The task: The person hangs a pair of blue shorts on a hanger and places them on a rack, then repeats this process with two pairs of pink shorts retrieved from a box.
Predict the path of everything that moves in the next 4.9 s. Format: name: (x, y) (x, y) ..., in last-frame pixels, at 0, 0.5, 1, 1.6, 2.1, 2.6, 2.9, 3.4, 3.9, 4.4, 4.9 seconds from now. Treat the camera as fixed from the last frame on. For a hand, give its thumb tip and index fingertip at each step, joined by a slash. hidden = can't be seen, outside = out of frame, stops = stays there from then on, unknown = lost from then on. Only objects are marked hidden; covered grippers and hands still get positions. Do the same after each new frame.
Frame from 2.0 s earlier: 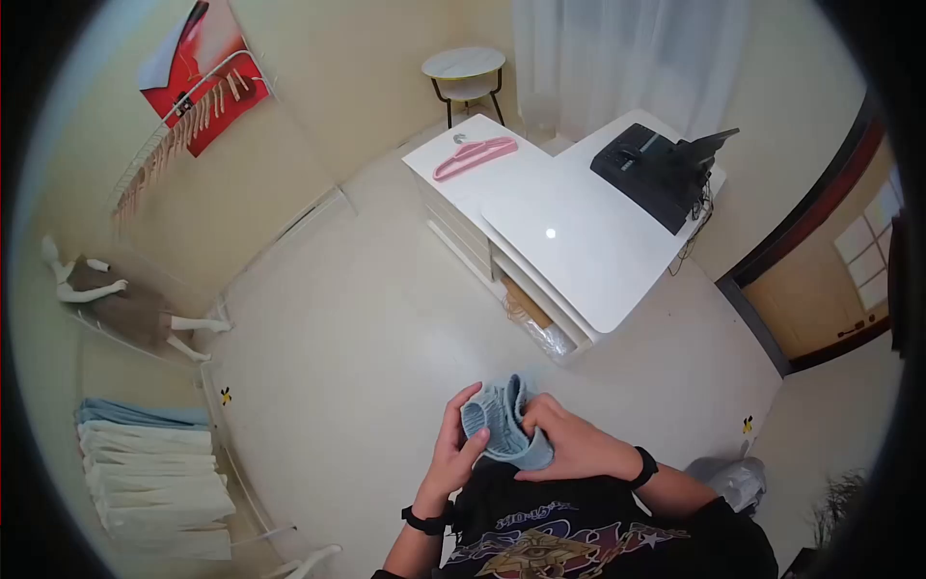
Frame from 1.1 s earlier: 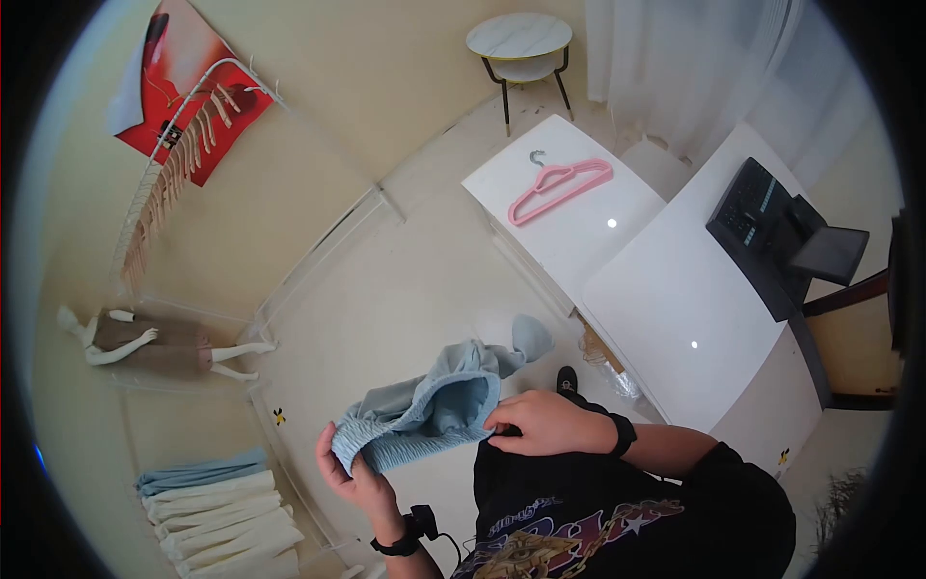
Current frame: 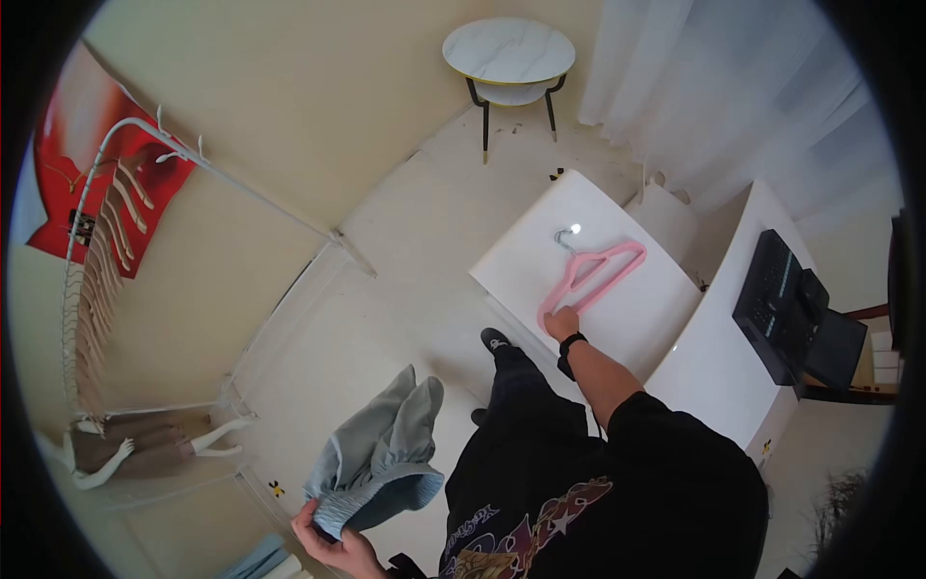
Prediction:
light blue shorts: (379, 460) (376, 391) (339, 387) (313, 486) (299, 505) (267, 523) (255, 531) (248, 539) (236, 550) (201, 553) (183, 534)
pink hanger: (592, 279) (595, 282) (616, 264) (451, 191) (279, 478) (245, 497) (288, 520) (300, 522) (237, 516) (193, 533) (177, 518)
left hand: (332, 523)/(312, 504) (308, 453)/(290, 426) (292, 439)/(276, 420) (305, 500)/(288, 497) (286, 519)/(275, 521) (289, 553)/(286, 552) (278, 551)/(275, 548) (285, 574)/(280, 575) (251, 569)/(252, 569) (213, 561)/(206, 565) (192, 562)/(191, 561)
right hand: (545, 313)/(557, 315) (555, 298)/(558, 309) (591, 287)/(590, 302) (429, 283)/(405, 322) (293, 453)/(299, 460) (223, 456)/(247, 470) (221, 483)/(248, 490) (230, 507)/(240, 496) (224, 521)/(226, 511) (177, 524)/(185, 515) (171, 516)/(175, 506)

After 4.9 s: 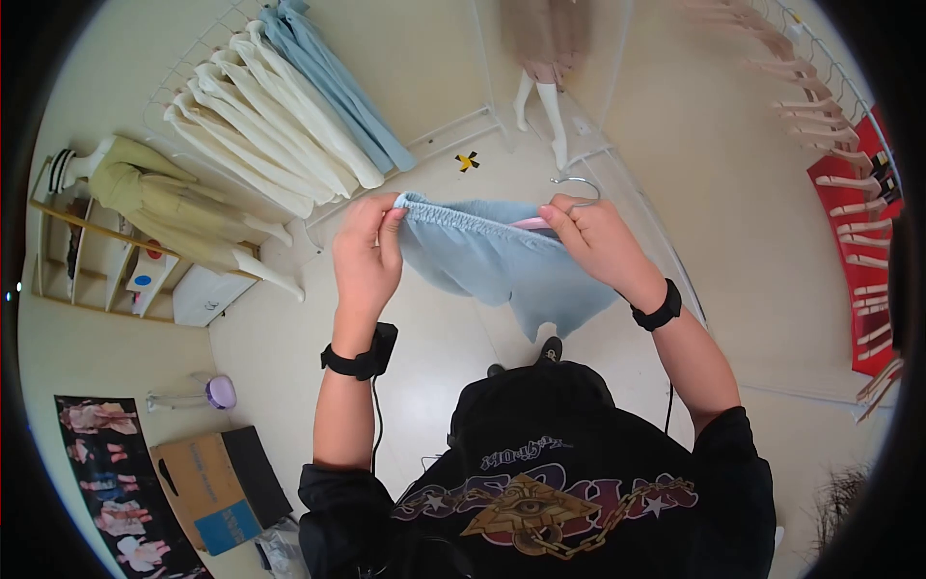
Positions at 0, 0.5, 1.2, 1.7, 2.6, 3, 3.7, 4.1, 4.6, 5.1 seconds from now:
light blue shorts: (499, 258) (492, 192) (396, 107) (373, 24) outside (298, 1) (349, 79) (349, 79) hidden hidden
pink hanger: (535, 223) (508, 149) (409, 88) (377, 9) outside outside hidden hidden hidden hidden
left hand: (399, 209)/(401, 205) (443, 158)/(443, 152) (352, 110)/(354, 99) (341, 23)/(337, 10) (299, 45)/(290, 36) (317, 63)/(309, 58) (358, 134)/(356, 141) (377, 227)/(381, 235) (295, 371)/(300, 374) (246, 449)/(250, 451)
right hand: (544, 208)/(565, 228) (510, 130)/(528, 156) (472, 95)/(478, 98) (411, 25)/(398, 29) outside (307, 7)/(311, 4) (342, 102)/(343, 101) (332, 188)/(333, 189) (264, 333)/(268, 332) (215, 412)/(218, 410)

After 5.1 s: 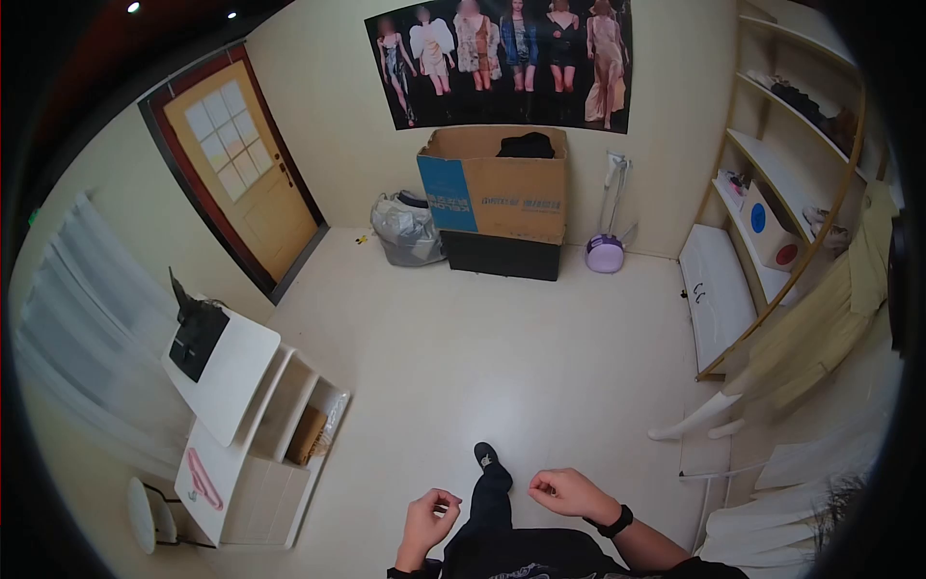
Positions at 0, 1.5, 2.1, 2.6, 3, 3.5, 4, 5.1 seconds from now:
pink shorts: hidden (443, 124) (454, 161) (452, 152) (437, 101) (409, 125) (390, 191) (303, 264)
left hand: (456, 503)/(453, 501) (424, 165)/(424, 166) (416, 156)/(416, 159) (421, 150)/(422, 152) (420, 138)/(422, 145) (406, 146)/(404, 153) (393, 198)/(378, 211) (351, 324)/(347, 329)
right hand: (530, 492)/(534, 489) (454, 149)/(455, 151) (452, 167)/(462, 176) (453, 158)/(452, 163) (450, 104)/(442, 107) (425, 122)/(418, 126) (383, 189)/(387, 205) (287, 244)/(279, 257)

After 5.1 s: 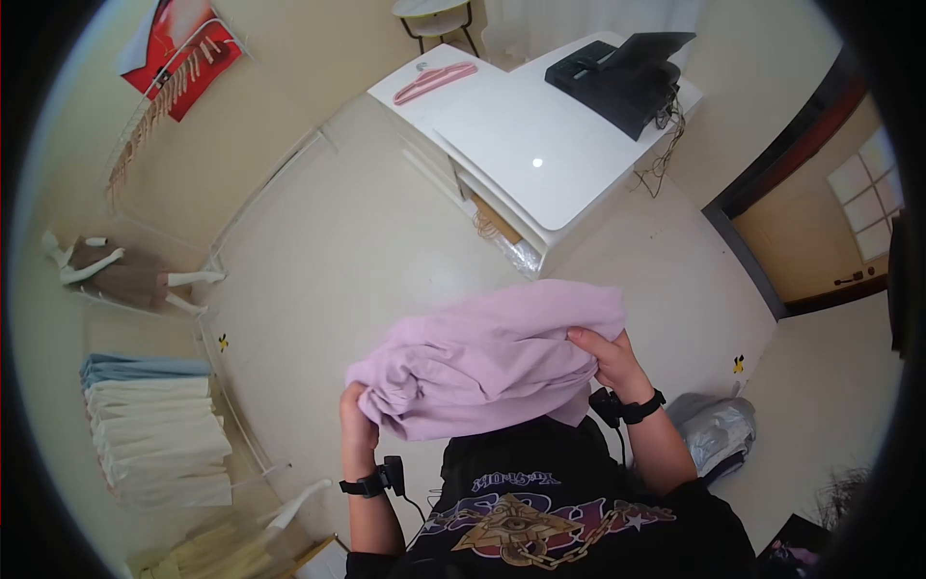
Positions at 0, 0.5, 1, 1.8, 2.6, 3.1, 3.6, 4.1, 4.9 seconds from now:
pink shorts: (485, 362) (390, 218) (365, 147) (312, 64) (292, 55) (291, 50) (293, 49) (275, 51) (256, 63)
pink hanger: (434, 81) (434, 81) (434, 81) (434, 81) (434, 81) (436, 84) (435, 67) outside (257, 80)
left hand: (351, 388)/(368, 375) (430, 269)/(413, 227) (337, 176)/(358, 161) (300, 95)/(293, 93) (269, 78)/(267, 79) (259, 68)/(257, 72) (261, 71)/(259, 74) (264, 68)/(260, 72) (248, 74)/(248, 78)
right hand: (571, 335)/(566, 301) (398, 250)/(385, 188) (390, 161)/(372, 147) (344, 37)/(345, 28) (388, 77)/(393, 81) (402, 95)/(403, 100) (414, 65)/(421, 72) outside (277, 43)/(270, 56)

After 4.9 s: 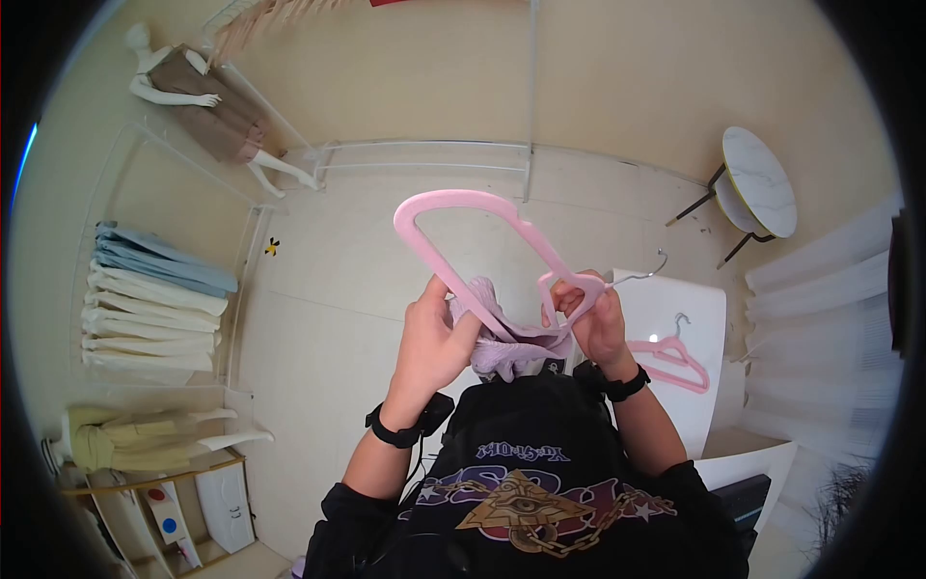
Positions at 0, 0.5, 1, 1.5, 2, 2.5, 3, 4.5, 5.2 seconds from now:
pink shorts: (509, 340) (464, 331) (426, 311) (412, 257) (414, 195) (375, 161) (277, 164) (147, 175) (108, 206)
pink hanger: (492, 261) (459, 362) (461, 336) (422, 252) (411, 180) (388, 158) (268, 145) (127, 165) (90, 196)
left hand: (476, 308)/(472, 292) (431, 310)/(434, 306) (394, 299)/(407, 299) (344, 254)/(344, 259) (362, 198)/(355, 207) (336, 171)/(337, 169) (254, 191)/(257, 193) (162, 221)/(162, 220) (144, 267)/(147, 268)
right hand: (601, 303)/(558, 291) (517, 356)/(509, 357) (516, 296)/(504, 331) (462, 226)/(486, 236) (423, 169)/(445, 178) (396, 137)/(423, 140) (272, 138)/(280, 133) (150, 170)/(148, 170) (108, 209)/(109, 207)

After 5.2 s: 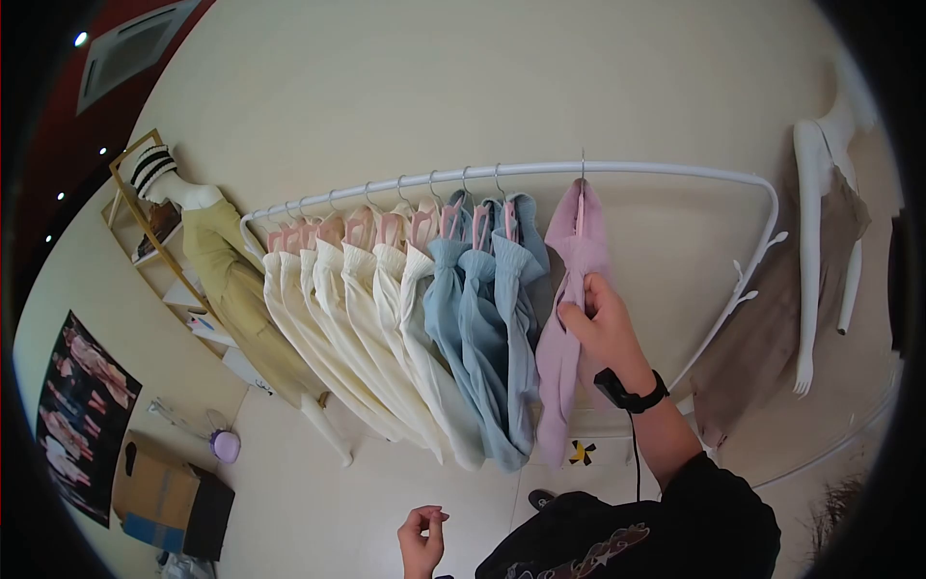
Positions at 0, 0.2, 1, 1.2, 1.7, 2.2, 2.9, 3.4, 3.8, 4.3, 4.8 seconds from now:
pink shorts: (572, 297) (554, 276) hidden hidden hidden hidden hidden hidden hidden hidden hidden
pink hanger: (580, 214) (555, 215) hidden hidden hidden hidden hidden hidden hidden hidden hidden
left hand: (436, 512)/(439, 512) (443, 506)/(446, 507) outside outside unknown
right hand: (563, 307)/(570, 300) (544, 303)/(551, 295) outside outside unknown

